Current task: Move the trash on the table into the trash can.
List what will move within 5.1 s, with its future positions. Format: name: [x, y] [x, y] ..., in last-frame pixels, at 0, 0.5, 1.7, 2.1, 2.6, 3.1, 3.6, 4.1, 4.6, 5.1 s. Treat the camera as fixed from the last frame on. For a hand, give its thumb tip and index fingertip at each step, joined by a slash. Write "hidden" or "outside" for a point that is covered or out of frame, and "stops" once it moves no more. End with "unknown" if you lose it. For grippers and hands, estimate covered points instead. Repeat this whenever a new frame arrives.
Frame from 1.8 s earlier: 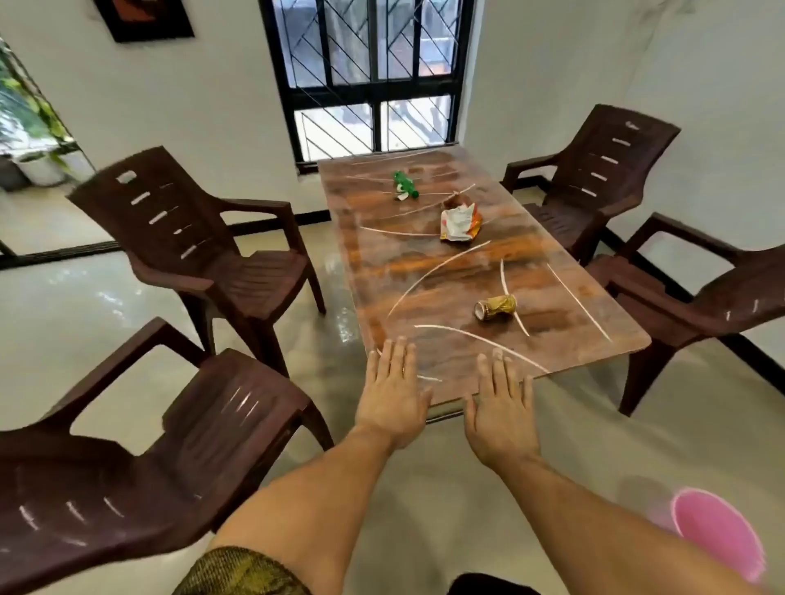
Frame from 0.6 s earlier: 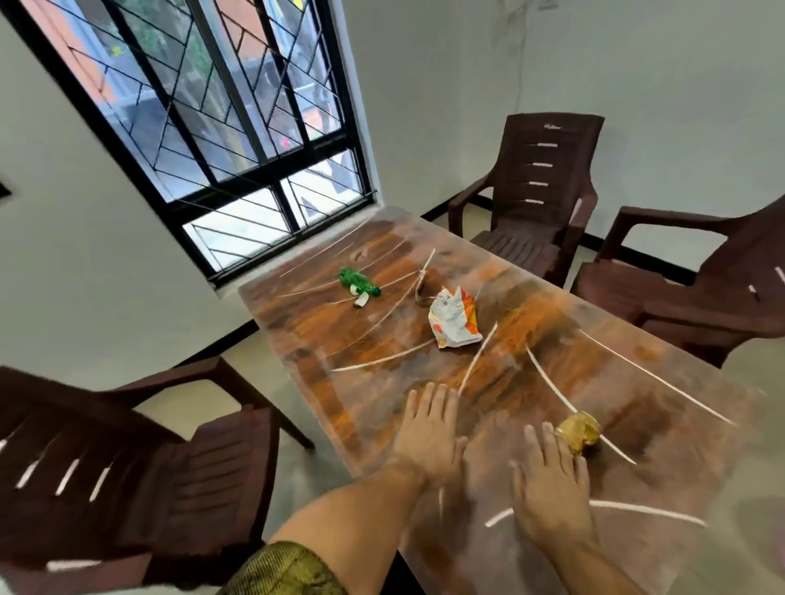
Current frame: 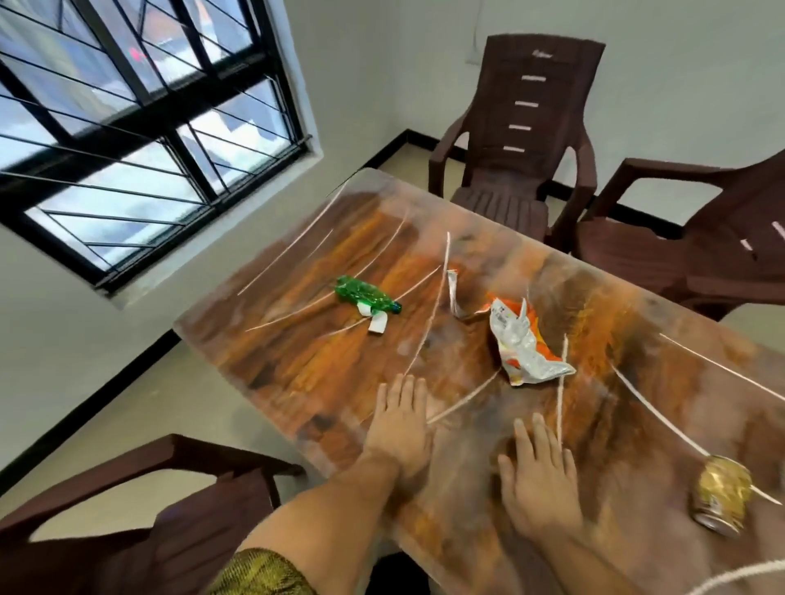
crushed green plastic bottle: [365, 294] [365, 294] [629, 397] outside outside outside outside outside outside outside
orange and white snack bag: [525, 342] [525, 342] outside outside outside outside outside outside outside outside
left hand: [430, 416]/[418, 375] [367, 305]/[375, 265] [678, 436]/[667, 404] outside outside outside outside outside outside outside
right hand: [503, 458]/[516, 434] [491, 369]/[524, 330] outside outside outside outside outside outside outside outside

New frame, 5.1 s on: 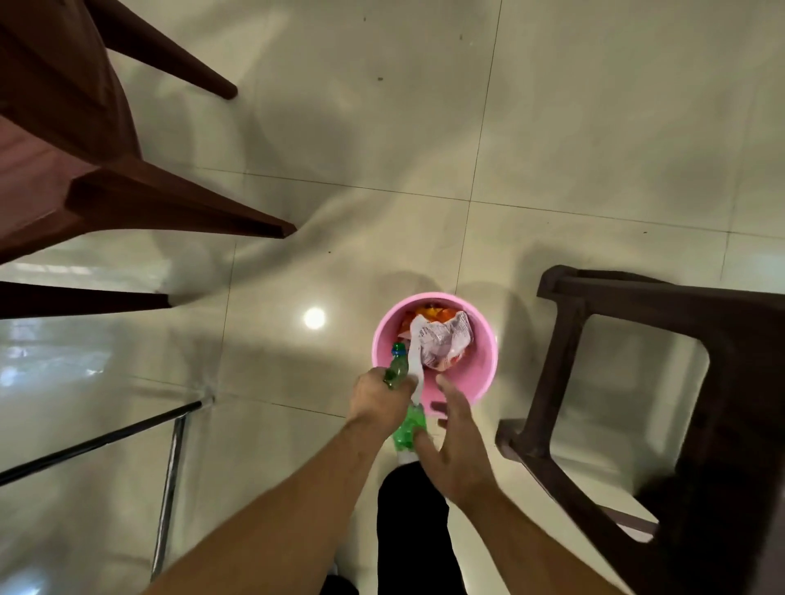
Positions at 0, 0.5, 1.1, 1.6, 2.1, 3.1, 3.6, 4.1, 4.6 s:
crushed green plastic bottle: [402, 395] [420, 341] stops
dented gold can: outside outside outside outside outside outside outside [420, 394] [426, 356]
left hand: [412, 375]/[400, 385] [398, 380]/[377, 379] outside/[245, 521] outside outside outside outside [367, 467]/[384, 411] [416, 395]/[409, 341]
right hand: [416, 428]/[436, 377] [424, 388]/[475, 344] [324, 582]/[367, 485] unknown

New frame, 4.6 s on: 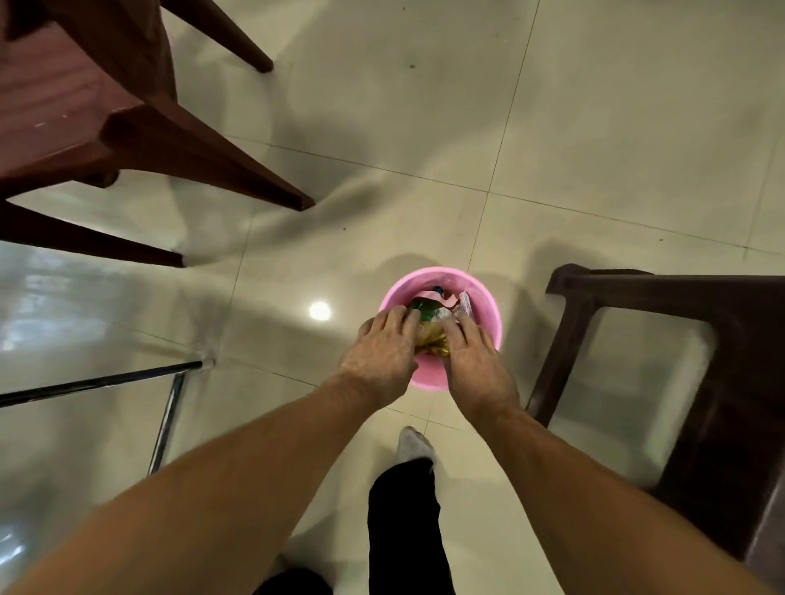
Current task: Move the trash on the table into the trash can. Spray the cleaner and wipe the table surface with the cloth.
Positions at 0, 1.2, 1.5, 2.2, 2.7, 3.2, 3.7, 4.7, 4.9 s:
dented gold can: [429, 335] [446, 334] stops
left hand: [417, 357]/[416, 304] outside unknown
right hand: [444, 360]/[446, 312] outside unknown

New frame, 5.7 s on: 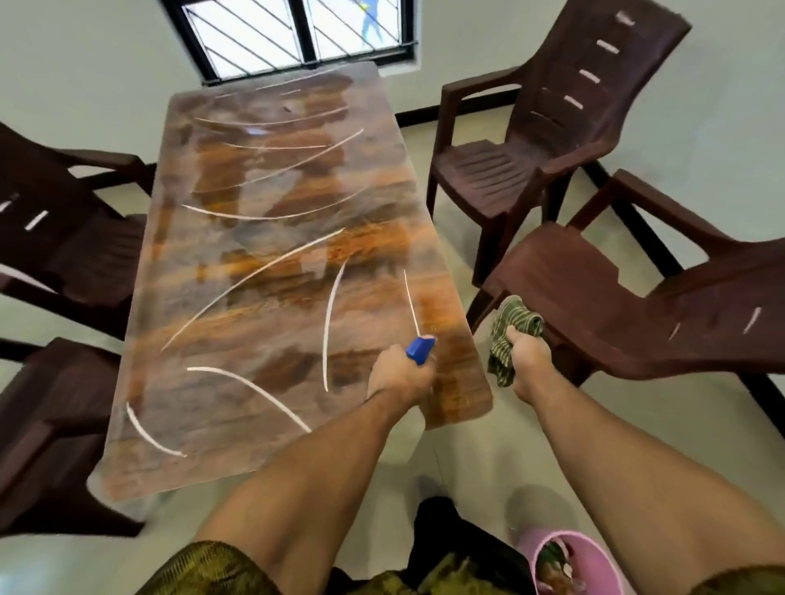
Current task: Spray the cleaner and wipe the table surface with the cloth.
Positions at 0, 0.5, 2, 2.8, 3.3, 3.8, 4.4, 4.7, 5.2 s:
spray bottle with blue nozzle: [408, 386] [375, 371] [362, 461] [255, 505] [189, 533] [181, 541] [129, 520] [108, 498] [42, 470]
green checked cloth: [512, 336] [441, 278] [441, 406] [340, 436] [243, 440] [330, 441] [312, 379] [233, 389] [181, 453]
left hand: [432, 357]/[418, 370] [392, 323]/[389, 334] [378, 422]/[365, 441] [260, 469]/[242, 496] [193, 489]/[187, 507] [179, 490]/[174, 517] [130, 471]/[115, 492] [109, 454]/[95, 474] [29, 443]/[32, 450]
right hand: [506, 328]/[503, 329] [416, 288]/[421, 264] [392, 425]/[415, 379] [331, 477]/[310, 438] [223, 495]/[208, 453] [283, 451]/[320, 412] [267, 379]/[301, 356] [189, 398]/[220, 363] [136, 445]/[185, 423]

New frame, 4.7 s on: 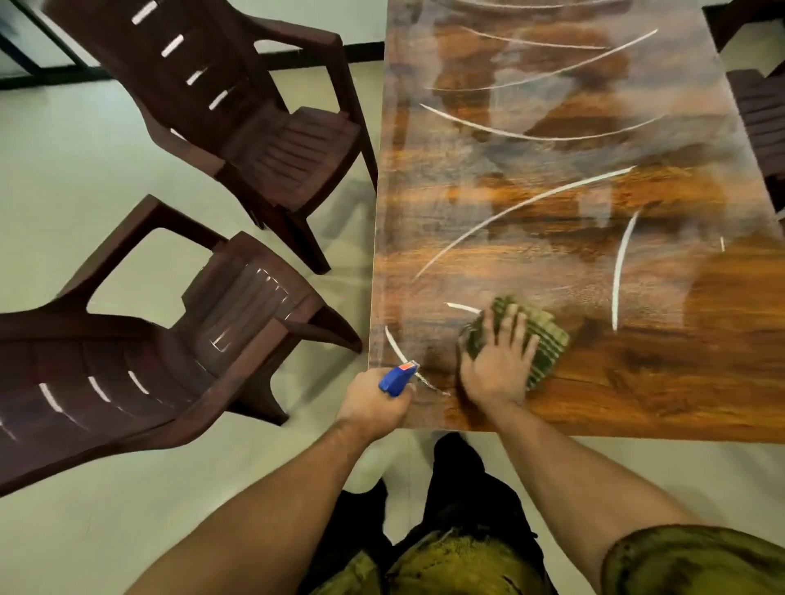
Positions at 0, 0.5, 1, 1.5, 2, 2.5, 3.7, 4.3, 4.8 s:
spray bottle with blue nozzle: [383, 423] [301, 379] [301, 347] [344, 291] [388, 222] [459, 171] [605, 182] [544, 164] [430, 149]
green checked cloth: [515, 342] [463, 399] [453, 354] [411, 358] [445, 305] [463, 263] [626, 253] [534, 279] [399, 278]
left hand: [410, 387]/[396, 403] [336, 357]/[324, 361] [342, 331]/[316, 330] [385, 278]/[364, 274] [441, 221]/[437, 220] [507, 186]/[492, 176] [653, 212]/[635, 206] [586, 192]/[575, 191] [449, 182]/[448, 179]
right hand: [464, 340]/[494, 308] [414, 378]/[459, 366] [412, 349]/[454, 330] [382, 395]/[396, 341] [417, 330]/[427, 283] [427, 260]/[470, 237] [578, 226]/[625, 219] [516, 246]/[554, 261] [414, 242]/[427, 280]

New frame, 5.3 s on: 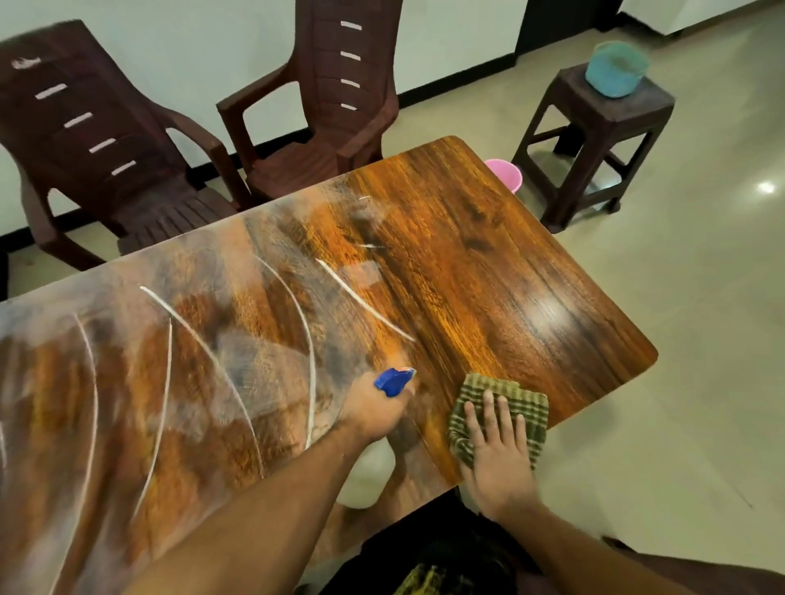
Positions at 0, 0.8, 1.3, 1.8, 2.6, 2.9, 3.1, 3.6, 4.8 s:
spray bottle with blue nozzle: [375, 439] [318, 246] [286, 244] [281, 268] [328, 462] [354, 531] [362, 577] outside [220, 395]
green checked cloth: [498, 421] [381, 221] [299, 204] [323, 254] [406, 435] [480, 429] [479, 425] [354, 495] [316, 329]
left hand: [408, 392]/[393, 408] [325, 203]/[319, 221] [288, 200]/[288, 209] [291, 221]/[288, 242] [351, 392]/[336, 416] [374, 456]/[354, 439] [377, 500]/[371, 511] [290, 529]/[282, 558] [250, 342]/[233, 357]
right hand: [456, 449]/[469, 409] [349, 230]/[358, 211] [284, 240]/[268, 215] [306, 294]/[287, 274] [385, 500]/[371, 445] [454, 474]/[443, 426] [436, 438]/[446, 401] [358, 554]/[316, 521] [286, 353]/[291, 320]

